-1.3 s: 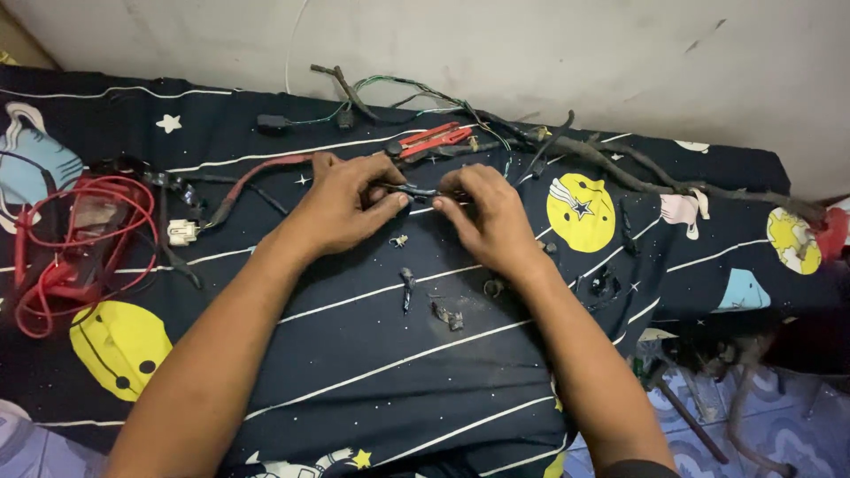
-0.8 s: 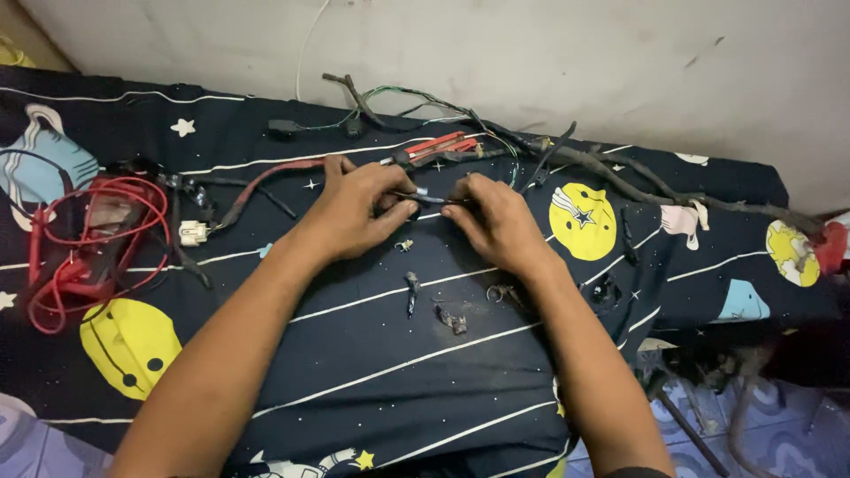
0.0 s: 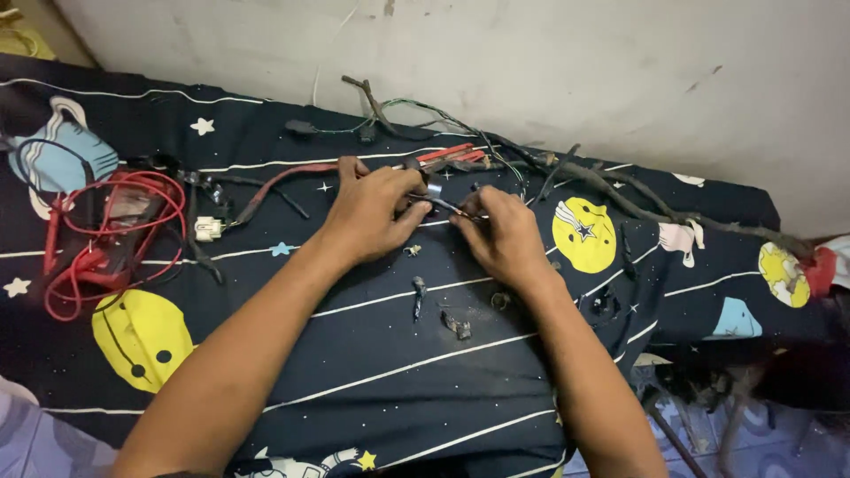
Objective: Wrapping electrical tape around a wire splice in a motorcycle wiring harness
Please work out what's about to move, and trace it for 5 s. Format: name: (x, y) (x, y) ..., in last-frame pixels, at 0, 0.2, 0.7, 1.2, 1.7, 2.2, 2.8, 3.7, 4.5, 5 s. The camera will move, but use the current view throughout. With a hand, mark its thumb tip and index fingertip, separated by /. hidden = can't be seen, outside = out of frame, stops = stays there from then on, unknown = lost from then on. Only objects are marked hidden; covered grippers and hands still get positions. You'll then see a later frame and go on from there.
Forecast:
black electrical tape roll: (417, 174) (417, 174) (418, 175) (427, 180) (434, 183) (448, 188) (455, 186) (460, 190) (447, 229) (453, 229)
left hand: (423, 212)/(420, 198) (421, 211)/(420, 196) (420, 212)/(418, 199) (428, 216)/(425, 206) (427, 216)/(424, 207) (425, 213)/(424, 208) (431, 209)/(427, 210) (437, 228)/(436, 226) (433, 212)/(435, 207) (439, 235)/(435, 208)
right hand: (457, 219)/(467, 214) (455, 218)/(462, 209) (465, 218)/(461, 202) (464, 220)/(462, 207) (462, 210)/(456, 208) (458, 214)/(453, 212) (461, 216)/(460, 205) (462, 195)/(463, 199) (464, 219)/(487, 189) (440, 243)/(440, 203)

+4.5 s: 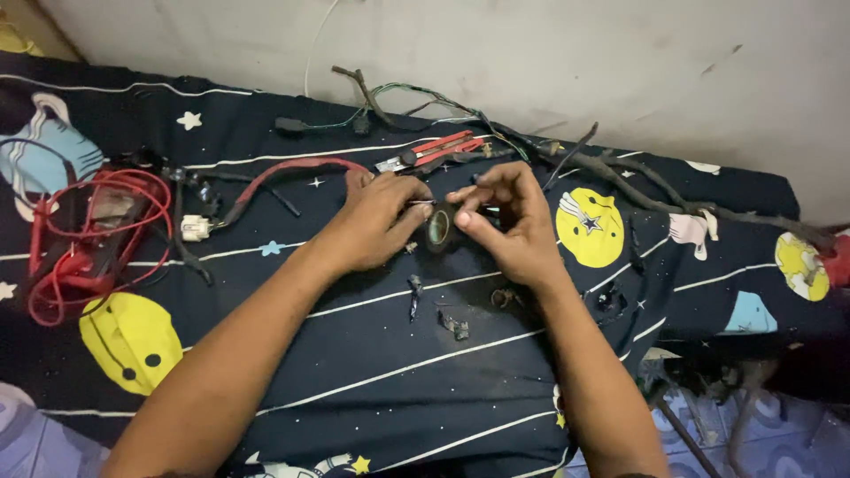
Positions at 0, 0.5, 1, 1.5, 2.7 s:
black electrical tape roll: (440, 228) (447, 227) (443, 200) (448, 198) (457, 185)
left hand: (426, 210)/(428, 204) (432, 233)/(428, 205) (426, 218)/(425, 208) (427, 221)/(421, 213) (429, 211)/(429, 198)
right hand: (457, 218)/(482, 185) (432, 243)/(433, 200) (449, 216)/(454, 209) (458, 199)/(446, 166) (467, 203)/(471, 157)

